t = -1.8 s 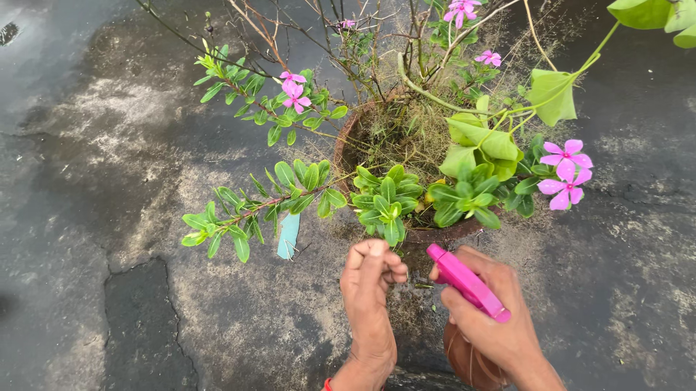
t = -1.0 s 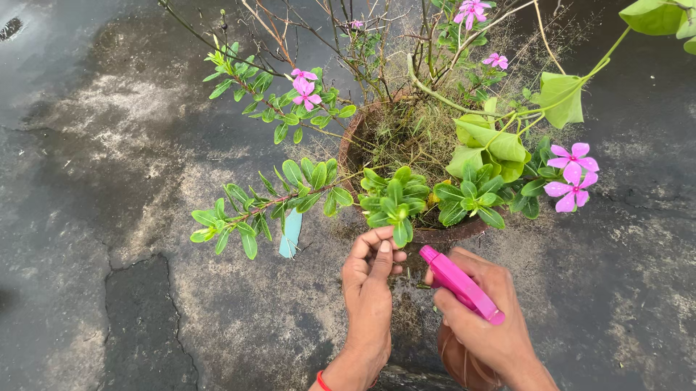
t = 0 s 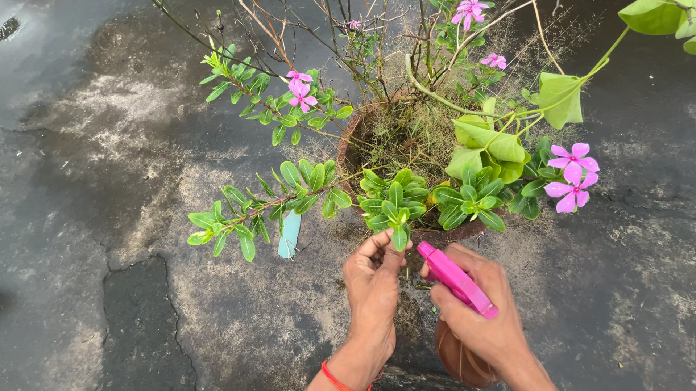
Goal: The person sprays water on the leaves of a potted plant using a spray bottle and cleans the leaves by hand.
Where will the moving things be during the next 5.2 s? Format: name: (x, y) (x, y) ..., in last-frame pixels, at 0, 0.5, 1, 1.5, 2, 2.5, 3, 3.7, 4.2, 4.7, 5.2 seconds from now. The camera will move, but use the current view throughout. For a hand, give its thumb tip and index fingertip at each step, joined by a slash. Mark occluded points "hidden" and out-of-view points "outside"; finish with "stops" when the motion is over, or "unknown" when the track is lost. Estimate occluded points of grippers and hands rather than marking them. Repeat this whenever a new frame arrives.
spray bottle with pink trigger head: (460, 285) (461, 288) (466, 286) (457, 292) (437, 286) (447, 283) (470, 289) (470, 270) (472, 273) (473, 280) (461, 287)
left hand: (403, 241)/(406, 235) (406, 238)/(405, 237) (398, 255)/(402, 239) (385, 243)/(376, 238) (388, 238)/(392, 239) (385, 234)/(392, 248) (348, 203)/(357, 196) (397, 205)/(393, 198) (397, 196)/(392, 196) (376, 205)/(366, 197) (387, 215)/(386, 217)
right hand: (439, 290)/(434, 278) (440, 292)/(440, 284) (444, 290)/(438, 283) (438, 298)/(434, 286) (420, 293)/(418, 283) (430, 289)/(426, 280) (444, 293)/(436, 284) (447, 274)/(445, 266) (446, 280)/(440, 266) (446, 285)/(437, 278) (437, 293)/(437, 283)

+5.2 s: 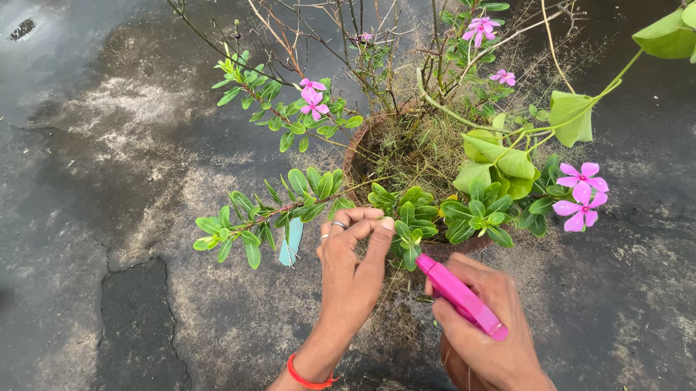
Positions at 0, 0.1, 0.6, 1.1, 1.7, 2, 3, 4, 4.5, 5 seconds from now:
left hand: (393, 226)/(391, 228) (386, 224)/(390, 233) (371, 217)/(381, 212) (386, 242)/(381, 249) (362, 220)/(360, 229) (375, 218)/(374, 216) (399, 266)/(407, 270) (396, 261)/(407, 258) (397, 244)/(401, 243) (382, 253)/(389, 245)
right hand: (440, 306)/(439, 296) (442, 308)/(443, 297) (444, 311)/(439, 299) (433, 306)/(426, 292) (436, 312)/(431, 300) (431, 310)/(428, 297) (447, 306)/(439, 292) (447, 305)/(435, 287) (441, 305)/(439, 294) (439, 307)/(429, 295)

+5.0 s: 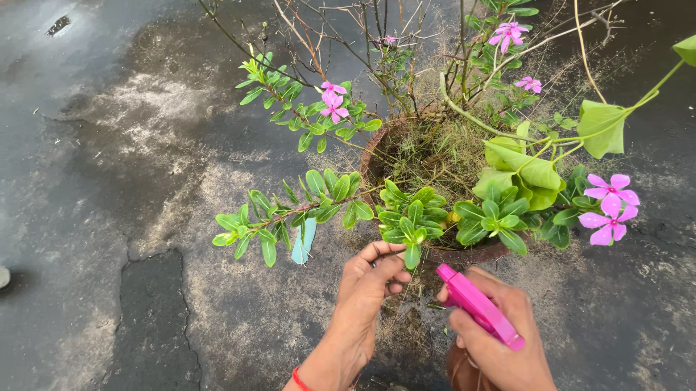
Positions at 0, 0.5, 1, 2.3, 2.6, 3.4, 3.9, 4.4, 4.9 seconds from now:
spray bottle with pink trigger head: (481, 308) (496, 288) (484, 265) (437, 326) (398, 299) (393, 275) (391, 283) (398, 274) (384, 262)
left hand: (398, 258)/(405, 250) (410, 195)/(401, 181) (436, 216)/(430, 204) (341, 223)/(349, 224) (317, 210)/(339, 210) (352, 225)/(352, 227) (337, 221)/(345, 231) (345, 232)/(352, 229) (342, 223)/(336, 222)
right hand: (454, 316)/(445, 303) (466, 293)/(453, 277) (464, 270)/(462, 260) (418, 332)/(410, 312) (381, 309)/(377, 291) (379, 284)/(379, 276) (374, 288)/(374, 278) (383, 282)/(379, 273) (370, 270)/(367, 264)

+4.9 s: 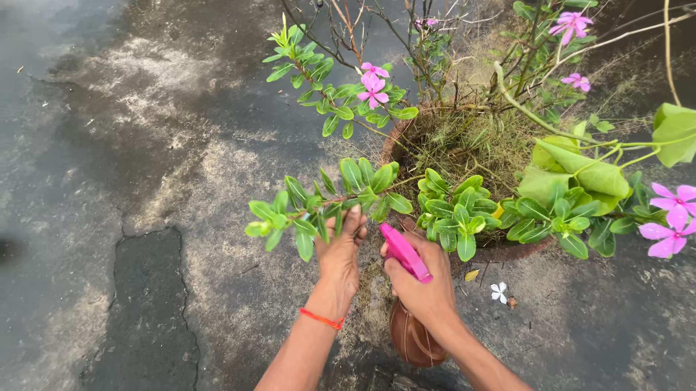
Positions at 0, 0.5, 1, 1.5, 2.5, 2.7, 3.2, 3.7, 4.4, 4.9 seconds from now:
spray bottle with pink trigger head: (406, 255) (413, 257) (417, 254) (420, 256) (430, 250) (420, 256) (411, 256) (408, 261) (397, 258) (404, 266)
left hand: (358, 211)/(350, 209) (362, 222)/(354, 203) (376, 212)/(374, 210) (361, 217)/(368, 210) (387, 210)/(387, 215) (382, 203)/(386, 220) (359, 209)/(352, 211) (353, 214)/(348, 209) (330, 212)/(331, 202) (314, 228)/(322, 217)
right hand: (390, 262)/(387, 256) (395, 261)/(390, 256) (399, 259)/(396, 255) (403, 262)/(398, 256) (411, 255)/(412, 251) (403, 263)/(397, 256) (393, 264)/(389, 260) (390, 266)/(388, 267) (381, 265)/(382, 260) (386, 274)/(382, 271)

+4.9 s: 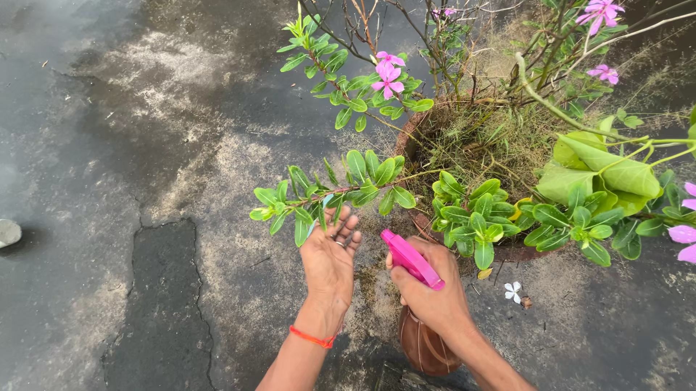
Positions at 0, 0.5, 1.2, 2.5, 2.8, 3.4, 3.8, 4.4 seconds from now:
spray bottle with pink trigger head: (413, 262) (408, 263) (406, 269) (394, 262) (407, 262) (408, 266) (382, 280) (390, 281)
left hand: (324, 221)/(332, 211) (348, 212)/(348, 205) (347, 211)/(351, 218) (343, 221)/(345, 200) (343, 217)/(342, 203) (297, 235)/(309, 221) (312, 227)/(320, 222) (319, 234)/(319, 216)
right hand: (395, 269)/(392, 267) (392, 271)/(390, 266) (393, 275)/(389, 269) (383, 269)/(384, 265) (391, 270)/(390, 262) (394, 275)/(390, 267) (373, 285)/(373, 280) (379, 289)/(373, 279)

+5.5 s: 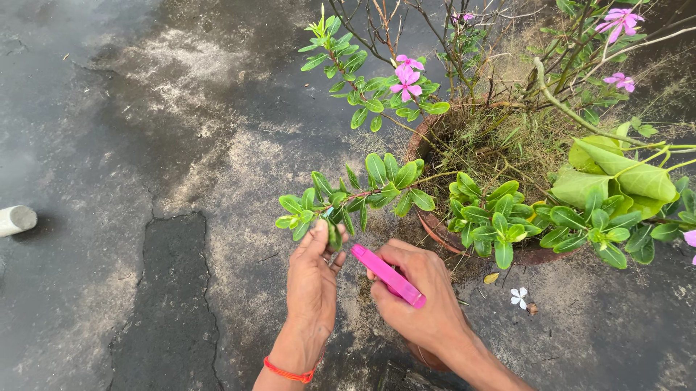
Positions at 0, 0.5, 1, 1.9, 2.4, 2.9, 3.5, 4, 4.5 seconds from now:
spray bottle with pink trigger head: (389, 278) (400, 283) (400, 287) (407, 283) (407, 286) (402, 284) (397, 282) (398, 288) (399, 288)
left hand: (317, 226)/(330, 224) (329, 225)/(323, 222) (334, 216)/(323, 217) (347, 232)/(327, 218) (335, 241)/(344, 214) (351, 233)/(350, 224) (348, 237)/(352, 231) (341, 239)/(327, 220) (307, 232)/(310, 225)
right hand: (379, 284)/(380, 277) (389, 290)/(385, 280) (388, 296)/(386, 284) (395, 291)/(393, 283) (395, 295)/(391, 285) (390, 293)/(389, 284) (384, 288)/(386, 281) (387, 296)/(385, 286) (386, 298)/(383, 287)

